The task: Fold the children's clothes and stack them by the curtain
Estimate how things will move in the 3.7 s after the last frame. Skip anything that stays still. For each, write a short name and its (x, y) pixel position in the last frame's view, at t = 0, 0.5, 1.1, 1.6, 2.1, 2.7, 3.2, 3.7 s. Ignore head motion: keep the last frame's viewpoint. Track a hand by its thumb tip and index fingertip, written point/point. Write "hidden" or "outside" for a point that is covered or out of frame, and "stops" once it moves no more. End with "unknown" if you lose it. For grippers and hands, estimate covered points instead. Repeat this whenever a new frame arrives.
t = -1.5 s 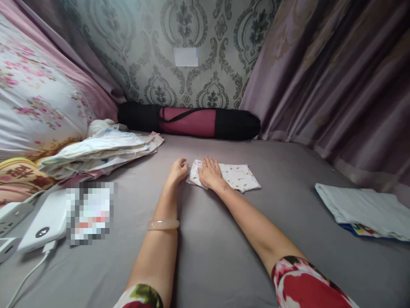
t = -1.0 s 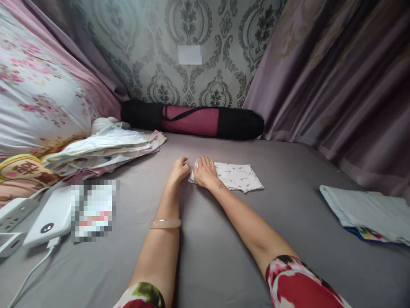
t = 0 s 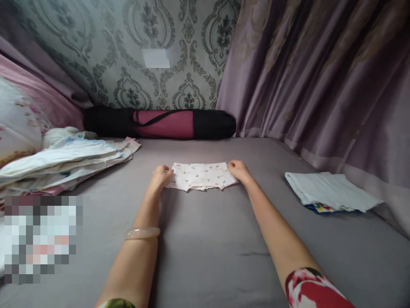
folded white patterned baby garment: (201, 176) (202, 176) (201, 176) (202, 178) (233, 179) (333, 189) (348, 186) (332, 192)
right hand: (229, 165)/(226, 165) (231, 170)/(232, 173) (225, 174)/(228, 171) (228, 176)/(225, 169) (253, 170)/(251, 168) (352, 175)/(349, 174) (369, 176)/(366, 173) (365, 184)/(361, 180)

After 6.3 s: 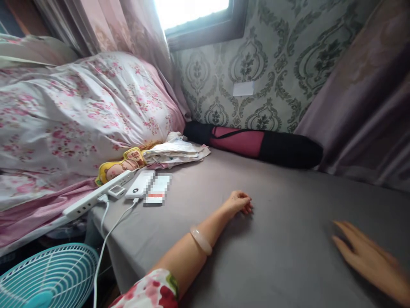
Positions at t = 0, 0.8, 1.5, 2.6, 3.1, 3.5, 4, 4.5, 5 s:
white baby shirt with blue trim: (174, 150) (174, 150) (181, 148) (182, 145) (206, 149) (237, 170) (258, 189) (266, 193) (279, 217)
left hand: (252, 199)/(251, 201) (224, 174)/(225, 174) (165, 148)/(165, 146) (175, 130)/(177, 131) (206, 130)/(208, 131) (242, 148)/(244, 150) (285, 174)/(283, 177) (274, 181)/(271, 184) (281, 201)/(276, 201)
right hand: (322, 230)/(318, 219) (245, 207)/(245, 198) (245, 207)/(245, 198) (245, 207)/(244, 198) (245, 208)/(244, 198) (253, 197)/(260, 189) (277, 186)/(271, 180) (299, 185)/(288, 181) (312, 221)/(325, 234)

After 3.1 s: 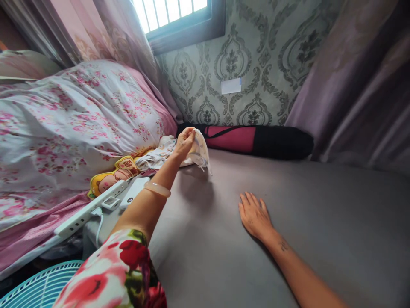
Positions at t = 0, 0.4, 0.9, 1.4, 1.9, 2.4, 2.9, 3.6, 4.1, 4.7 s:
white baby shirt with blue trim: (197, 151) (229, 169) (251, 185) (259, 189) (274, 211) (273, 211) (278, 201) stops
left hand: (195, 131)/(198, 132) (232, 145)/(234, 148) (274, 168)/(274, 171) (265, 176)/(263, 180) (274, 195)/(270, 196) (276, 189)/(277, 189) (266, 204)/(259, 200) (254, 200)/(260, 197) (249, 181)/(252, 185) (259, 179)/(255, 182)
right hand: (241, 205)/(241, 195) (248, 193)/(255, 184) (270, 181)/(265, 175) (290, 177)/(280, 175) (306, 212)/(319, 224) (280, 196)/(275, 199) (308, 181)/(306, 185) (315, 180)/(313, 185) (313, 183)/(311, 187) (306, 188)/(304, 193)

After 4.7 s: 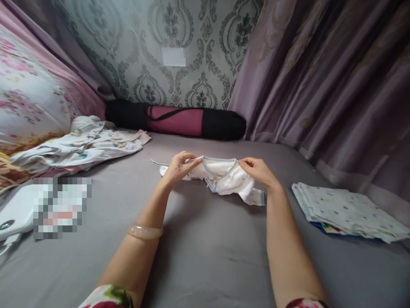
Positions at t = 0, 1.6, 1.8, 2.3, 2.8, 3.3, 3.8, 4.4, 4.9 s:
white baby shirt with blue trim: (219, 175) (212, 154) (202, 153) (211, 152) (216, 138) (211, 149) (212, 146) (208, 147) (208, 186)
right hand: (237, 161)/(237, 166) (247, 115)/(246, 120) (246, 117)/(245, 122) (243, 122)/(243, 127) (253, 112)/(250, 117) (244, 112)/(242, 118) (250, 107)/(248, 113) (251, 110)/(248, 118) (305, 128)/(291, 129)

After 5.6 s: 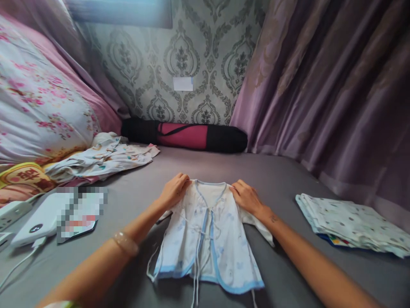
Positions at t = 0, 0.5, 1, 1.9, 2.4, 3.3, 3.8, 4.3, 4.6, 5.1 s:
white baby shirt with blue trim: (208, 233) (207, 211) (208, 195) stops
left hand: (190, 181)/(190, 185) (191, 173)/(191, 175) (194, 165)/(193, 167) (218, 182)/(218, 178) (216, 182)/(218, 180) (212, 184)/(216, 179) (213, 183)/(217, 179) (179, 173)/(178, 172) (171, 177)/(168, 177) (168, 180)/(165, 182)
right hand: (231, 188)/(231, 191) (226, 180)/(229, 182) (224, 172)/(226, 172) (247, 183)/(248, 185) (256, 178)/(255, 177) (260, 180)/(254, 175) (231, 181)/(231, 175) (231, 181)/(231, 175) (220, 175)/(222, 170) (212, 176)/(220, 170)

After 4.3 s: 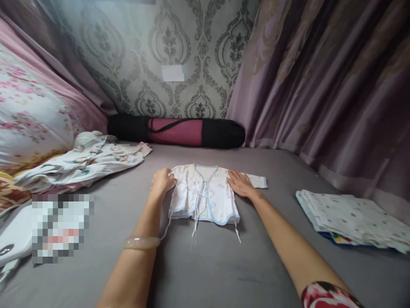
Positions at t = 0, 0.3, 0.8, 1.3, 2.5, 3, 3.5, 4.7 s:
left hand: (172, 174)/(171, 172) (164, 178)/(161, 178) (160, 182)/(158, 184) (158, 175)/(159, 178) (147, 167)/(147, 167) (172, 175)/(170, 169) (181, 183)/(184, 177) (198, 208)/(195, 208)
right hand: (228, 179)/(228, 172) (216, 174)/(219, 168) (209, 174)/(217, 167) (194, 168)/(193, 167) unknown

